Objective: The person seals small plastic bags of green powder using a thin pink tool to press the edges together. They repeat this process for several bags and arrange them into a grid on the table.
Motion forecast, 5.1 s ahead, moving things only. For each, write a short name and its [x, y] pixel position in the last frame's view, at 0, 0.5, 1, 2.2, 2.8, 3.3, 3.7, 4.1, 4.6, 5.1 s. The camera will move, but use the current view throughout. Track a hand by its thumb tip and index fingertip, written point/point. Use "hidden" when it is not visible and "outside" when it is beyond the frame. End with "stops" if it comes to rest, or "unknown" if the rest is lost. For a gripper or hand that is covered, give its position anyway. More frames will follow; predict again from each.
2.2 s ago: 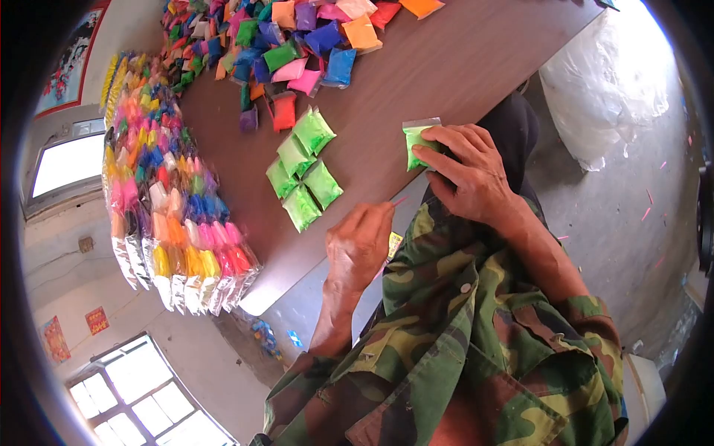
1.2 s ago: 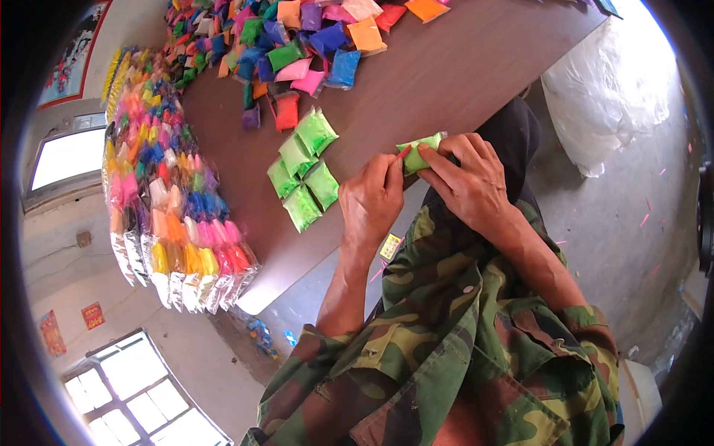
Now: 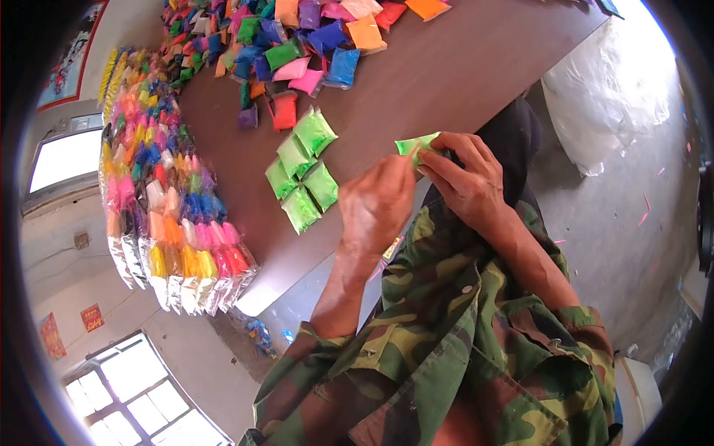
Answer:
thin pink tool: [413, 153] [402, 155] [388, 155] [408, 148] [398, 157] [400, 145] [399, 137] [420, 144] [426, 147] [427, 150]
left hand: [406, 161]/[401, 164] [395, 165]/[391, 167] [386, 166]/[382, 167] [399, 155]/[396, 155] [392, 165]/[388, 166] [393, 156]/[388, 159] [391, 146]/[386, 151] [411, 155]/[406, 158] [418, 157]/[411, 159] [418, 160]/[413, 161]

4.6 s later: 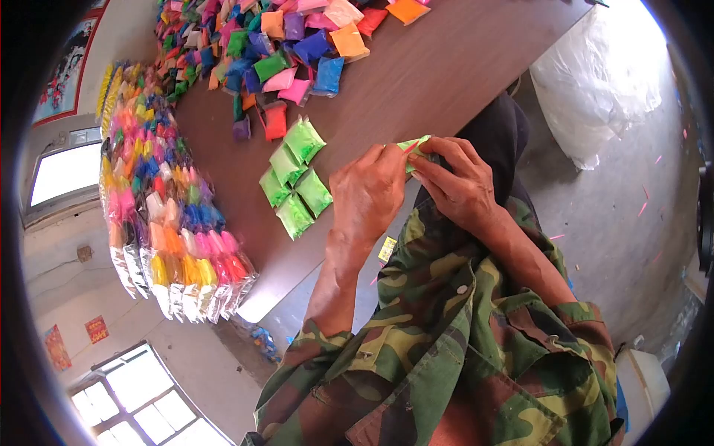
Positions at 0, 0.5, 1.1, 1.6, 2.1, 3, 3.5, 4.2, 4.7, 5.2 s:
thin pink tool: [409, 149] [410, 152] [403, 159] [386, 145] [380, 143] [394, 151] [404, 152] [393, 148] [379, 148] [378, 148]
left hand: [402, 159]/[396, 162] [403, 162]/[397, 164] [393, 167]/[389, 169] [382, 153]/[375, 160] [375, 154]/[371, 157] [387, 160]/[382, 165] [396, 162]/[391, 165] [387, 157]/[382, 158] [372, 159]/[370, 163] [374, 161]/[368, 162]
right hand: [422, 174]/[416, 159] [421, 173]/[417, 158] [423, 174]/[416, 158] [422, 175]/[416, 160] [422, 174]/[416, 159] [418, 178]/[412, 159] [416, 180]/[414, 160] [415, 182]/[413, 159] [418, 187]/[413, 162] [421, 160]/[427, 146]

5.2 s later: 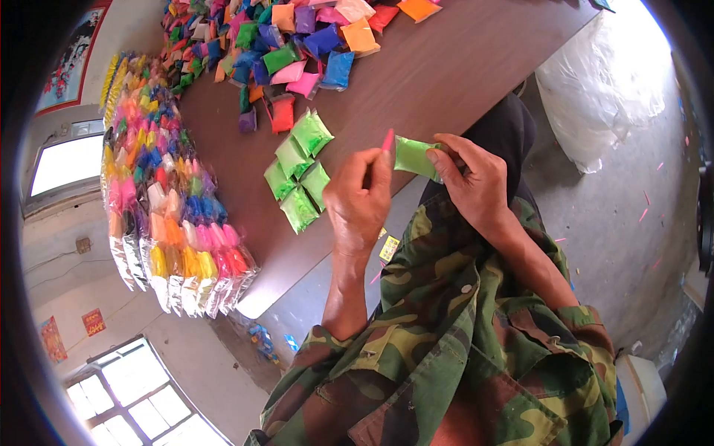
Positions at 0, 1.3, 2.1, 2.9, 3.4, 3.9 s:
small bag of green powder: [417, 157] [421, 154] [420, 152] [419, 141] [427, 149] [421, 146]
thin pink tool: [388, 142] [408, 133] [401, 130] [443, 148] [413, 129] [390, 137]
left hand: [384, 155]/[378, 155] [399, 144]/[395, 144] [396, 141]/[392, 140] [433, 158]/[429, 160] [406, 136]/[400, 141] [387, 148]/[382, 151]
right hand: [431, 155]/[436, 141] [437, 151]/[442, 146] [443, 151]/[443, 146] [443, 154]/[455, 139] [445, 154]/[451, 144] [448, 153]/[440, 146]

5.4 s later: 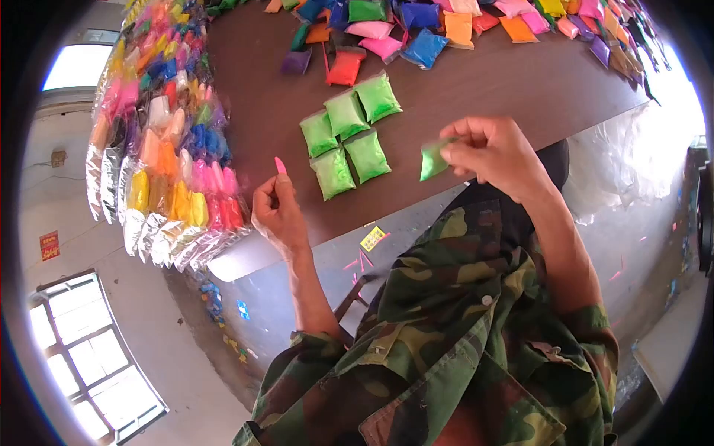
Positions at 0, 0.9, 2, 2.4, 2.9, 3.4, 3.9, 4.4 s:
small bag of green powder: [435, 159] [430, 140] [431, 140] [430, 142] [434, 141] [435, 136] [435, 134] [443, 141]
right hand: [447, 152]/[445, 142] [430, 189]/[427, 146] [438, 186]/[433, 151] [436, 188]/[435, 151] [436, 185]/[435, 142] [444, 177]/[441, 133] [439, 177]/[432, 142] [457, 167]/[444, 149]

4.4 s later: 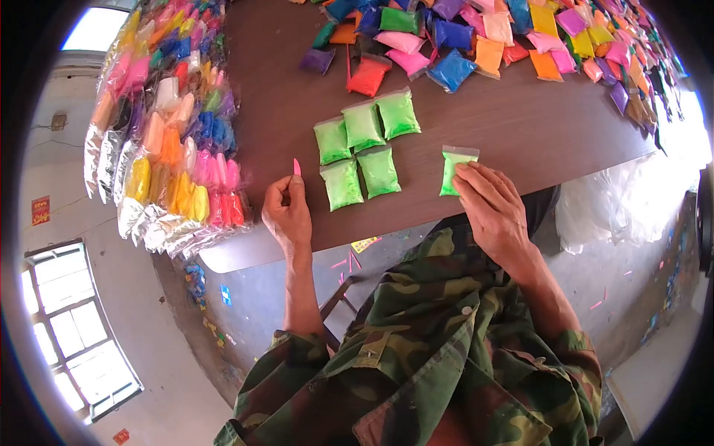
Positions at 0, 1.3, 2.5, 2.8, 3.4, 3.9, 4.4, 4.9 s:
small bag of green powder: [457, 169] [456, 180] [469, 170] [476, 170] stops
right hand: [466, 196]/[458, 179] [459, 180]/[476, 156] [480, 164]/[491, 141] [483, 170]/[489, 154] [478, 190]/[479, 168] [479, 199]/[479, 177] [479, 210]/[479, 189] [476, 199]/[484, 174]

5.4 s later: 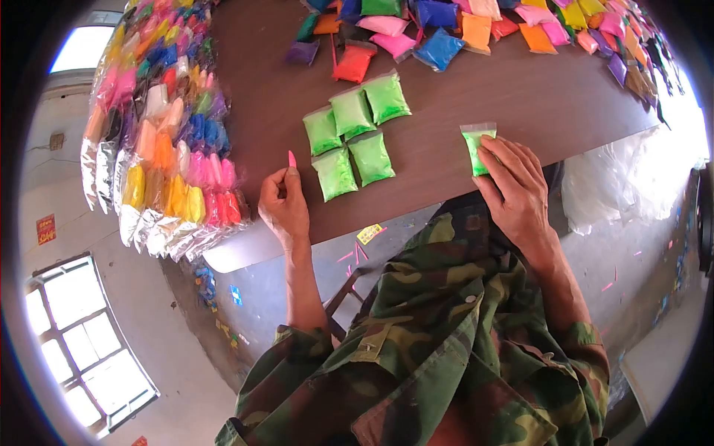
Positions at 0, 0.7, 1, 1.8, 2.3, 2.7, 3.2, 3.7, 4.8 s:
small bag of green powder: [479, 148] [368, 157] [365, 156] [370, 160] stops
thin pink tool: [292, 161] [291, 160] [291, 160] [291, 160] [287, 163] [283, 164] stops
right hand: [480, 176]/[480, 150] [379, 190]/[370, 167] [373, 187]/[363, 165] [403, 183]/[395, 163] [450, 175]/[450, 154] [454, 179]/[456, 156] [473, 154]/[471, 136] unknown

